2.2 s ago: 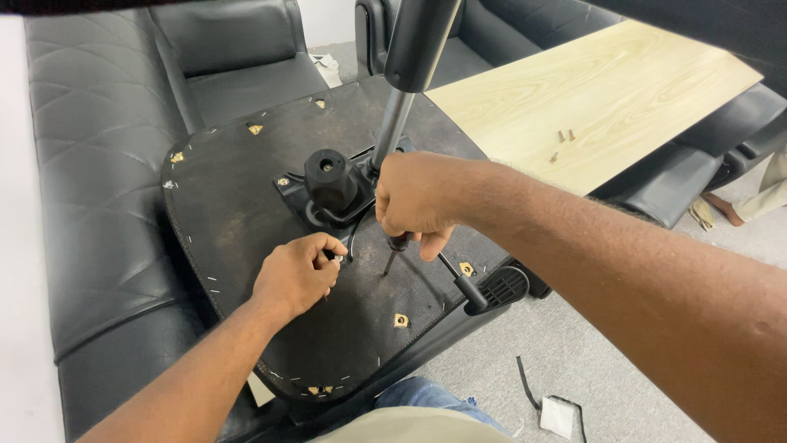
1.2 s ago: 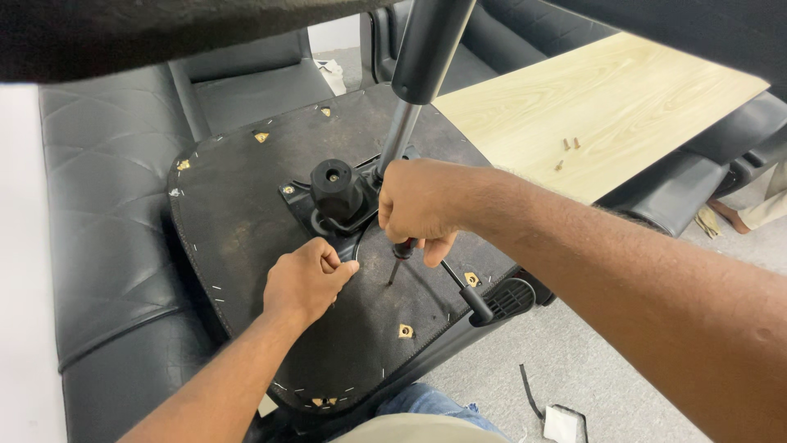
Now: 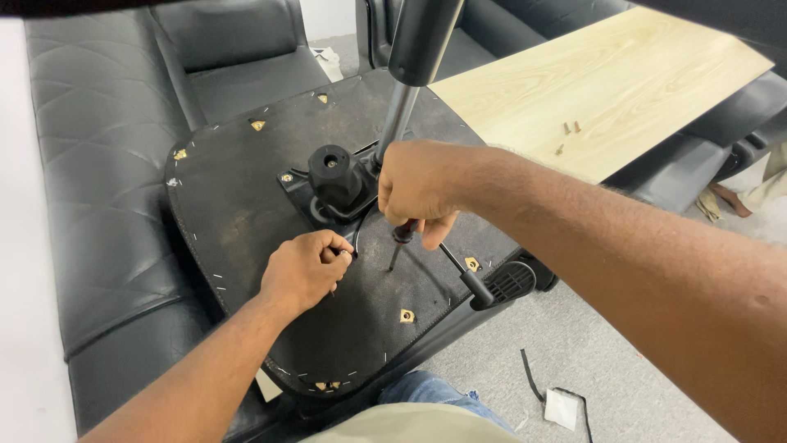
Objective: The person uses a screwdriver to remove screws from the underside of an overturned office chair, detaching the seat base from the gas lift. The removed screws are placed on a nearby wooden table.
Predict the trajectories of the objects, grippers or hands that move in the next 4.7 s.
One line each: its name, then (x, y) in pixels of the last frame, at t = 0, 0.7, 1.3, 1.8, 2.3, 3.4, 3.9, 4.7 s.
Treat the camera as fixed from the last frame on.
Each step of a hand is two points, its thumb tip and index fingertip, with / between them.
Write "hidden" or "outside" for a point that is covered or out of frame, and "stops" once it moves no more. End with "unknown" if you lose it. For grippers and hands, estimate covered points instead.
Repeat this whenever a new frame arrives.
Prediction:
left hand: (350, 255)/(347, 257) (343, 257)/(339, 254) (370, 242)/(339, 263) (349, 240)/(335, 264) (351, 259)/(350, 260) (337, 244)/(340, 250) (334, 265)/(352, 251) (354, 246)/(348, 266)

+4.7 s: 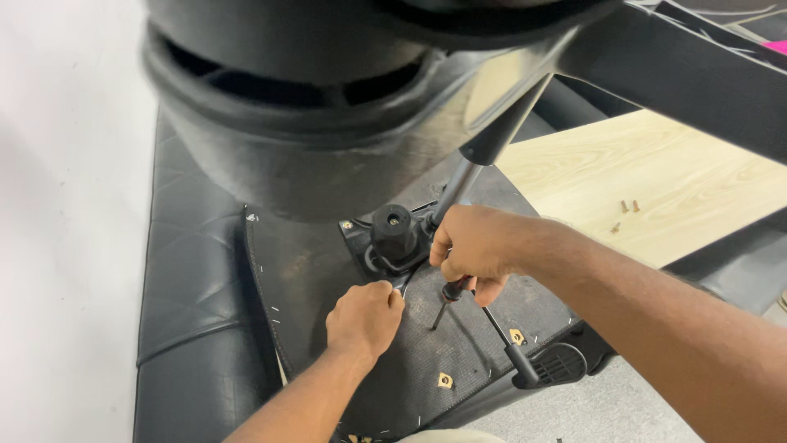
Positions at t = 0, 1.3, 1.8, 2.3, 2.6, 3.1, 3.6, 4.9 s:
red and black screwdriver: (450, 294) (447, 320) (450, 328) (463, 317) (459, 312) (457, 314) (460, 316) (458, 309)
left hand: (398, 288)/(389, 305) (392, 308)/(389, 310) (391, 300)/(405, 329) (390, 315)/(394, 316) (382, 334)/(390, 306) (393, 310)/(392, 312) (399, 318)/(393, 321) (387, 321)/(396, 313)
right hand: (454, 276)/(443, 267) (445, 287)/(459, 289) (446, 329)/(435, 303) (424, 299)/(422, 288) (419, 297)/(419, 284) (414, 296)/(414, 286) (420, 291)/(418, 281) (417, 285)/(419, 279)

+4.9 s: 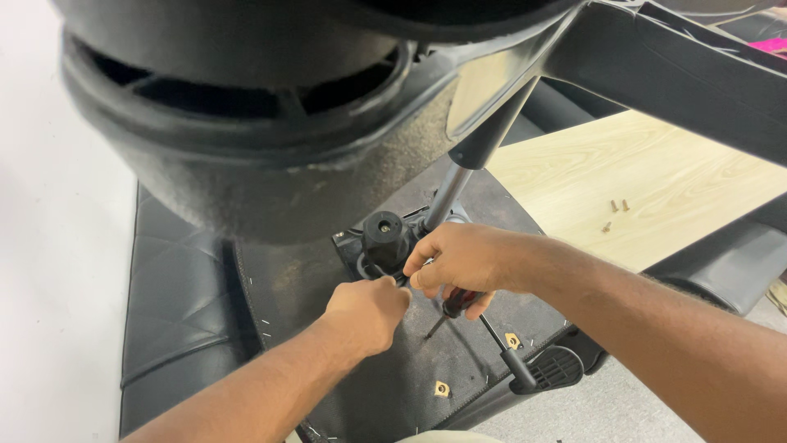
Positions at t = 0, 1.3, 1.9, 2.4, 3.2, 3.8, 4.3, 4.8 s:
red and black screwdriver: (453, 306) (453, 308) (454, 307) (455, 308) (512, 367) (532, 361) (581, 339) (577, 303)
long metal screw: hidden hidden hidden hidden (444, 415) (484, 435) outside (541, 290)
left hand: (381, 323)/(390, 314) (387, 315)/(381, 320) (383, 323)/(391, 321) (408, 294)/(394, 299) (446, 363)/(448, 357) (492, 383)/(496, 365) (456, 377)/(453, 329) (376, 336)/(371, 317)
right hand: (411, 284)/(413, 279) (405, 285)/(409, 278) (407, 285)/(411, 277) (412, 286)/(413, 276) (509, 373)/(515, 386) (486, 372)/(503, 376) (540, 334)/(535, 329) (548, 274)/(537, 278)

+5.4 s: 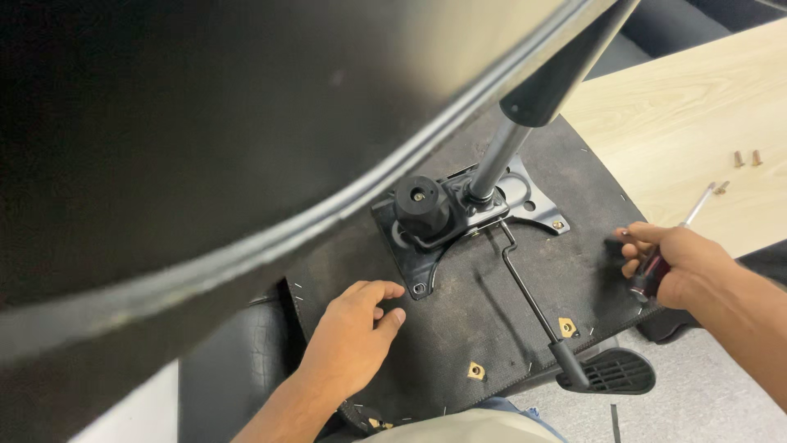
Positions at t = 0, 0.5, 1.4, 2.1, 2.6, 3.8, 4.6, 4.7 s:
red and black screwdriver: (664, 252) (648, 260) (611, 271) (593, 295) (603, 280) (587, 237) (589, 232) (585, 231)
long metal screw: (620, 236) (567, 283) stops
black office chair: (461, 215) (461, 215) (453, 225) (456, 228) (437, 232) (438, 225) stops
left hand: (400, 315)/(401, 290) (398, 298)/(390, 259) (413, 413)/(421, 306) (479, 324)/(469, 301) (534, 255)/(536, 249) (536, 249)/(542, 243) stops
right hand: (637, 229)/(627, 235) (616, 245)/(614, 244) (608, 306)/(604, 258) (603, 328)/(589, 281) (619, 297)/(604, 267) (590, 230)/(597, 213) (585, 213)/(621, 246) (578, 216)/(611, 237)

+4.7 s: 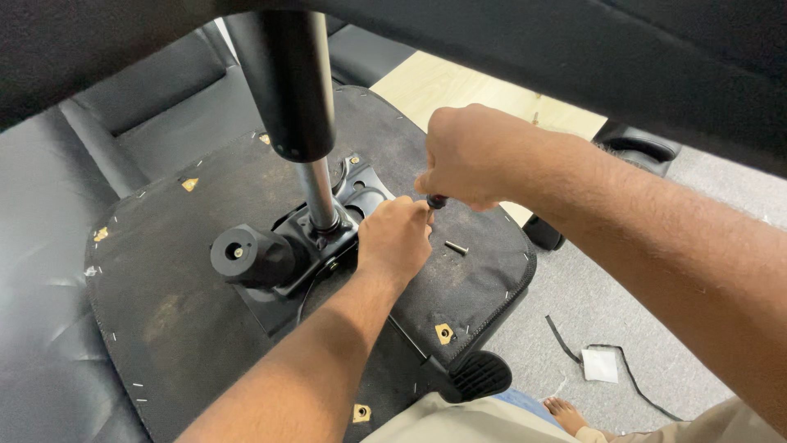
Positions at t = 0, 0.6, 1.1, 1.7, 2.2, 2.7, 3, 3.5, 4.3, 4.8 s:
right hand: (424, 189)/(461, 197) (446, 198)/(467, 184) (461, 202)/(448, 185) (482, 175)/(458, 173) (461, 179)/(477, 168) (445, 176)/(456, 161) (459, 177)/(437, 176) (442, 153)/(437, 149) (455, 152)/(436, 145) (485, 170)/(439, 167)

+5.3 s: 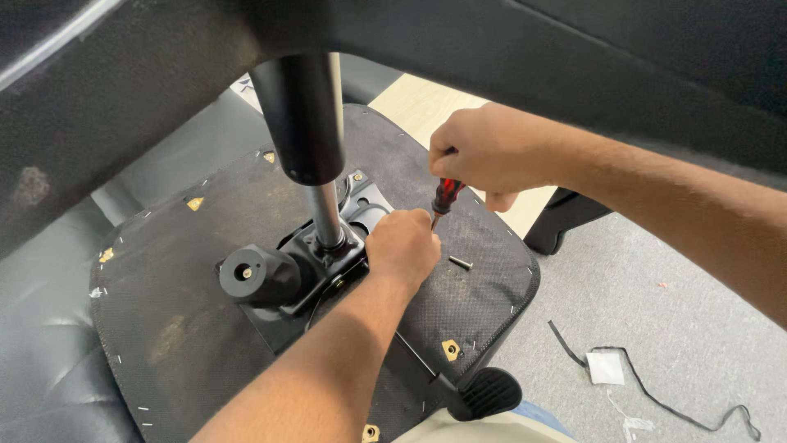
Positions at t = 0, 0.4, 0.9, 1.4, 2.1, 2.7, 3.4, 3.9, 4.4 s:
red and black screwdriver: (441, 203) (441, 206) (450, 220) (443, 213) (452, 208) (459, 201) (463, 192) (462, 191) (446, 197)
left hand: (433, 234)/(422, 234) (423, 238)/(419, 236) (430, 239)/(424, 238) (431, 238)/(421, 236) (436, 236)/(430, 238) (409, 240)/(399, 195) (415, 235)/(419, 212) (418, 234)/(421, 215) (416, 235)/(424, 210)
right hand: (442, 174)/(450, 184) (475, 192)/(450, 200) (465, 206)/(489, 212) (452, 207)/(469, 200) (464, 215)/(468, 196) (474, 199)/(474, 183) (483, 188)/(488, 173) (481, 185)/(489, 166) (464, 195)/(485, 179)

